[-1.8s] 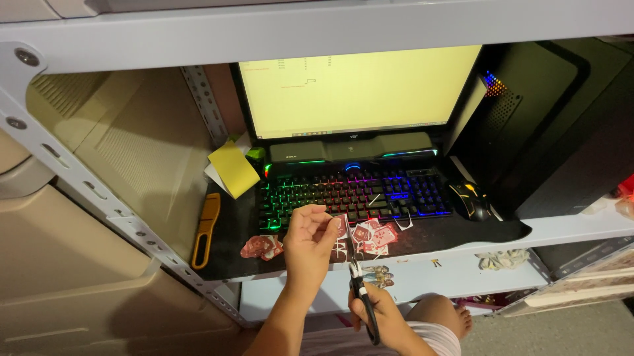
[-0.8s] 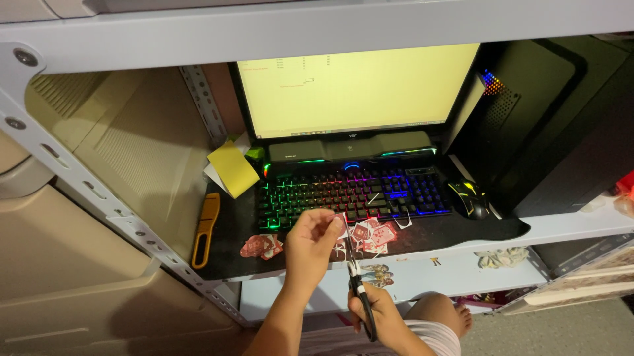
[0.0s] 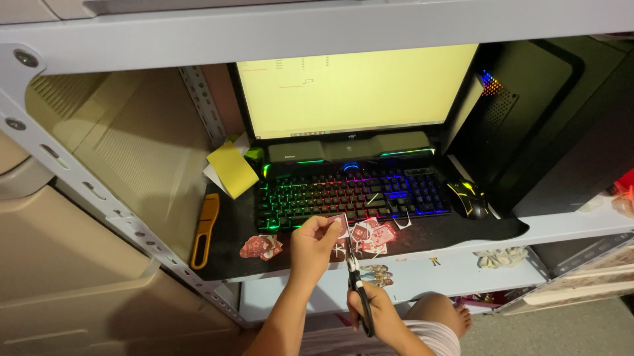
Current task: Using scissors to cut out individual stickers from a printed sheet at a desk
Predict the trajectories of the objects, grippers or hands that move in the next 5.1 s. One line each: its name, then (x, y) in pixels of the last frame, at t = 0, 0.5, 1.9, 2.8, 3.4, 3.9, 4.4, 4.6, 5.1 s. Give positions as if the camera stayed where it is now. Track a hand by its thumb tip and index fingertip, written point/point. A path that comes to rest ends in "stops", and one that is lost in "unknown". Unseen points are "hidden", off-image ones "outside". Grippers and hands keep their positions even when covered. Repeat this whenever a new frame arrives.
left hand: (337, 226)/(339, 226) (337, 223)/(338, 222) (336, 222)/(337, 220) (339, 226)/(339, 226) (338, 226)/(339, 221) (337, 226)/(334, 214) (340, 230)/(325, 204) stops

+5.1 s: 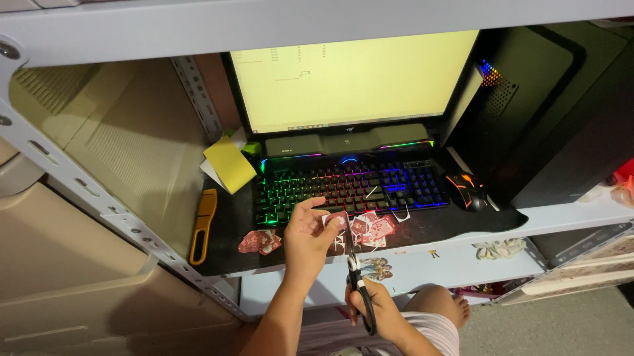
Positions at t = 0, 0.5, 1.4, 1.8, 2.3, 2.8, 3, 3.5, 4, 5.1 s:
black-handled scissors: (355, 270) (356, 271) (356, 271) (356, 271) (356, 270) (355, 269) (356, 270) (366, 260) (396, 217) (362, 270)
small red printed sticker: (335, 222) (335, 221) (337, 221) (337, 221) (336, 220) (337, 220) (337, 221) (338, 227) (353, 237) (345, 238)
left hand: (337, 224)/(324, 201) (339, 224)/(325, 202) (340, 224)/(327, 204) (339, 224)/(327, 204) (338, 224)/(326, 204) (340, 224)/(327, 205) (339, 224)/(328, 205) (341, 229)/(330, 206) (354, 244)/(342, 207) (343, 244)/(338, 244)
right hand: (352, 292)/(349, 302) (355, 293)/(349, 300) (354, 293)/(350, 301) (353, 293)/(350, 299) (353, 293)/(351, 299) (349, 292)/(351, 299) (351, 293)/(350, 299) (356, 283)/(357, 288) (360, 248)/(366, 238) (361, 301)/(348, 292)

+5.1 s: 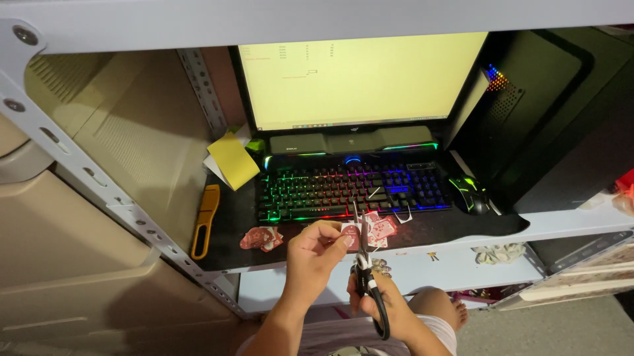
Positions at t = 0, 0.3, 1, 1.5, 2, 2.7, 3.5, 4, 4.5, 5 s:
right hand: (364, 300)/(351, 291) (363, 298)/(352, 292) (366, 298)/(355, 295) (366, 298)/(356, 297) (366, 300)/(359, 298) (364, 299)/(360, 300) stops

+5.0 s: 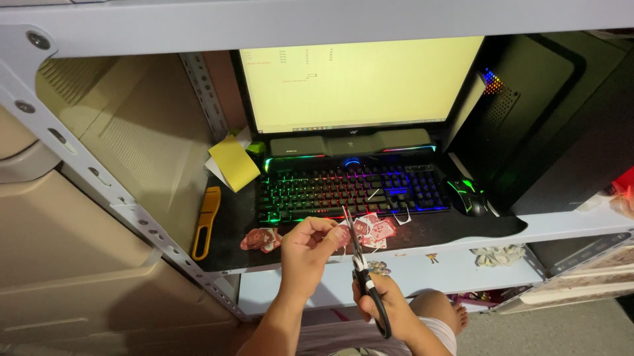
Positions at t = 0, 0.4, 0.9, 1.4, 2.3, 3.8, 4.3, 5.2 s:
small red printed sticker: (341, 235) (340, 234) (339, 234) (338, 234) (332, 228) (331, 216) (331, 216) (341, 227)
left hand: (339, 235)/(337, 232) (338, 234)/(337, 231) (337, 232)/(336, 230) (336, 231)/(336, 229) (337, 233)/(339, 229) (333, 221)/(335, 218) (332, 220)/(335, 218) (341, 233)/(341, 228)
right hand: (361, 300)/(362, 303) (361, 300)/(362, 305) (362, 302)/(362, 305) (361, 303)/(362, 308) (361, 302)/(361, 307) (356, 290)/(360, 303) (355, 287)/(359, 301) (360, 296)/(355, 298)

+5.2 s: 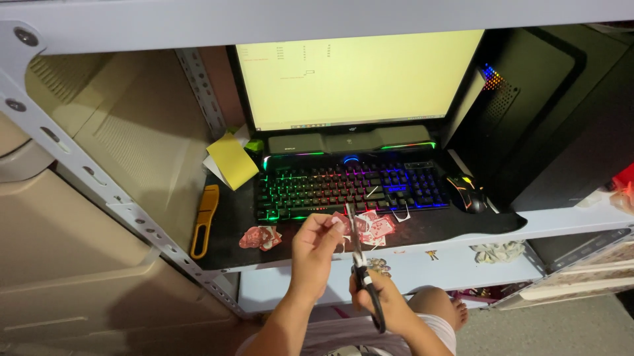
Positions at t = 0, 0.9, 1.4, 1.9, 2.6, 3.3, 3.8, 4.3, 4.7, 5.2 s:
small red printed sticker: (339, 223) (346, 234) (347, 235) (346, 235) stops
left hand: (339, 229)/(340, 224) (352, 239)/(351, 236) stops

